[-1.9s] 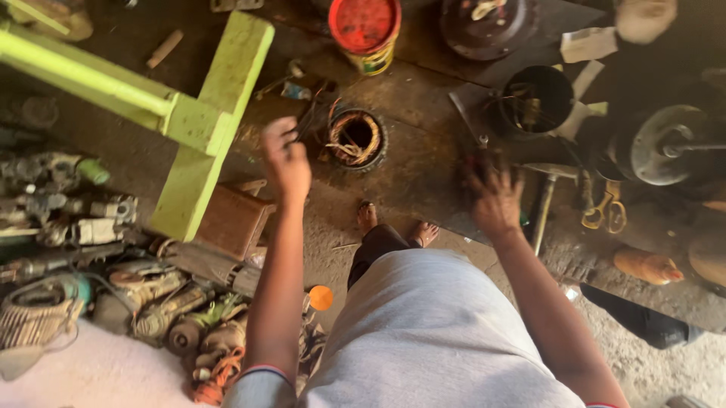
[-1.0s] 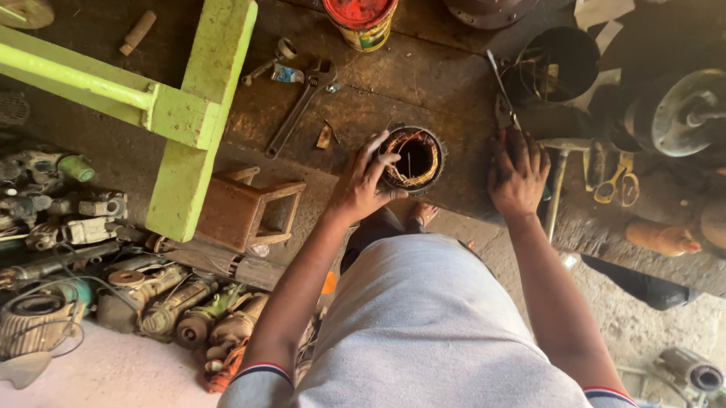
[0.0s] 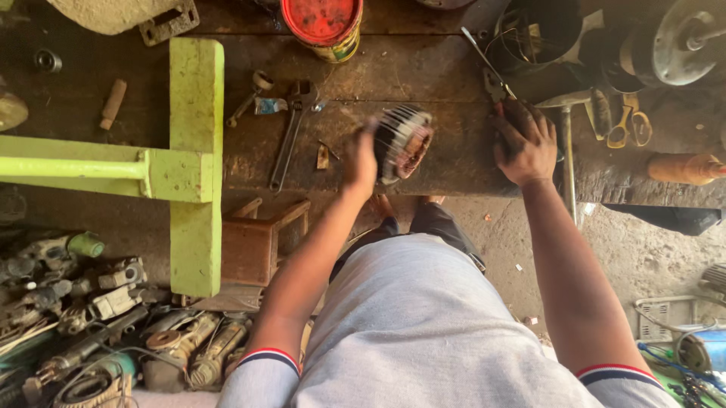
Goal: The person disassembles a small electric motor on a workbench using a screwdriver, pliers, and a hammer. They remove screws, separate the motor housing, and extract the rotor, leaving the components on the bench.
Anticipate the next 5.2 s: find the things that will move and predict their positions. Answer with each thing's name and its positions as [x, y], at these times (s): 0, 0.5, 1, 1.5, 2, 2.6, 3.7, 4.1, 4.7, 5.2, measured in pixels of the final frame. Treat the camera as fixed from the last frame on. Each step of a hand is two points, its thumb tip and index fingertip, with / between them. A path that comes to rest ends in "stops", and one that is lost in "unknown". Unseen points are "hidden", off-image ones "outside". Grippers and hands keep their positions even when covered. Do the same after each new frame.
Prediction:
motor stator with copper windings: [403, 144] [383, 136] [385, 138] [399, 144] [393, 132] [392, 132] [391, 131] [391, 132] [397, 130] [397, 131]
left hand: [372, 125]/[393, 137] [344, 110]/[362, 111] [351, 103]/[358, 109] [378, 105]/[380, 133] [425, 170]/[403, 151] [374, 153]/[369, 134] [376, 150]/[370, 123] [385, 140]/[372, 139] [409, 167]/[382, 137] [394, 161]/[380, 144]

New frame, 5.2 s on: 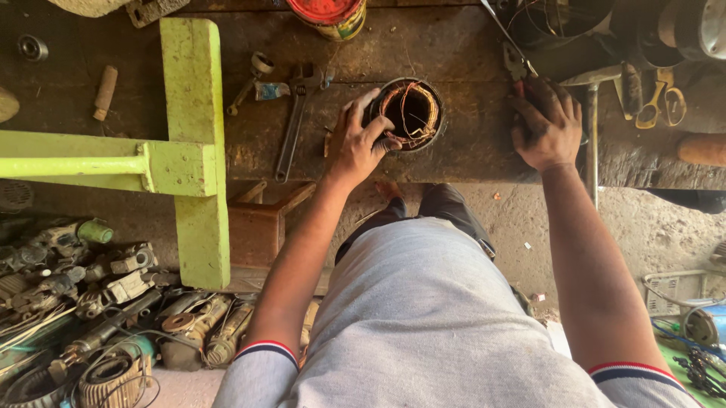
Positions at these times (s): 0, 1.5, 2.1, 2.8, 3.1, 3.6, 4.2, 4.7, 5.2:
motor stator with copper windings: [407, 114] [395, 113] [378, 103] [369, 104] [373, 105] [389, 115] [409, 123] [427, 132] [412, 116]
left hand: [404, 145]/[388, 127] [372, 73]/[382, 89] [349, 58]/[341, 62] [332, 62]/[336, 70] [337, 64]/[340, 69] [352, 70]/[360, 99] [386, 100]/[382, 109] [437, 119]/[438, 82] [404, 86]/[400, 83]
right hand: [520, 119]/[514, 103] [509, 114]/[505, 88] [507, 112]/[503, 89] [508, 113]/[504, 91] [510, 113]/[506, 91] [510, 111]/[506, 82] stops

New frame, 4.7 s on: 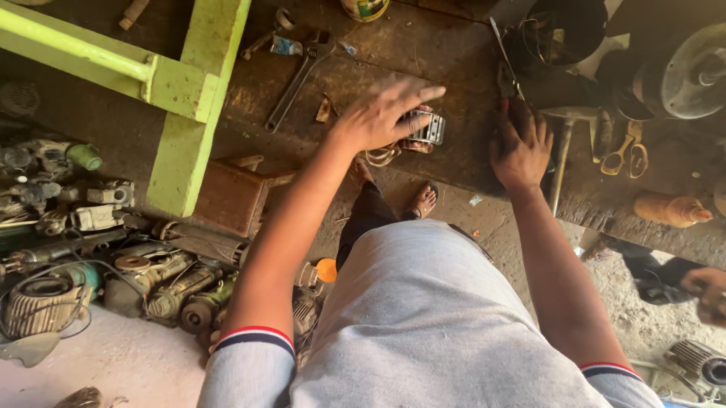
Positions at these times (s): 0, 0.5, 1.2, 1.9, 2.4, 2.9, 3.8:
motor stator with copper windings: [415, 128] [407, 112] [414, 127] [406, 121] [404, 111] [417, 112] [459, 148]
left hand: [427, 118]/[436, 86] [405, 80]/[404, 81] [409, 113]/[421, 104] [400, 104]/[408, 76] [383, 105]/[372, 91] [376, 135]/[370, 108] [281, 202]/[280, 201]
right hand: [497, 134]/[498, 104] [494, 135]/[496, 107] [494, 134]/[495, 113] [459, 152]/[468, 118] [426, 137]/[438, 87] [435, 141]/[457, 92] [463, 159]/[497, 122]

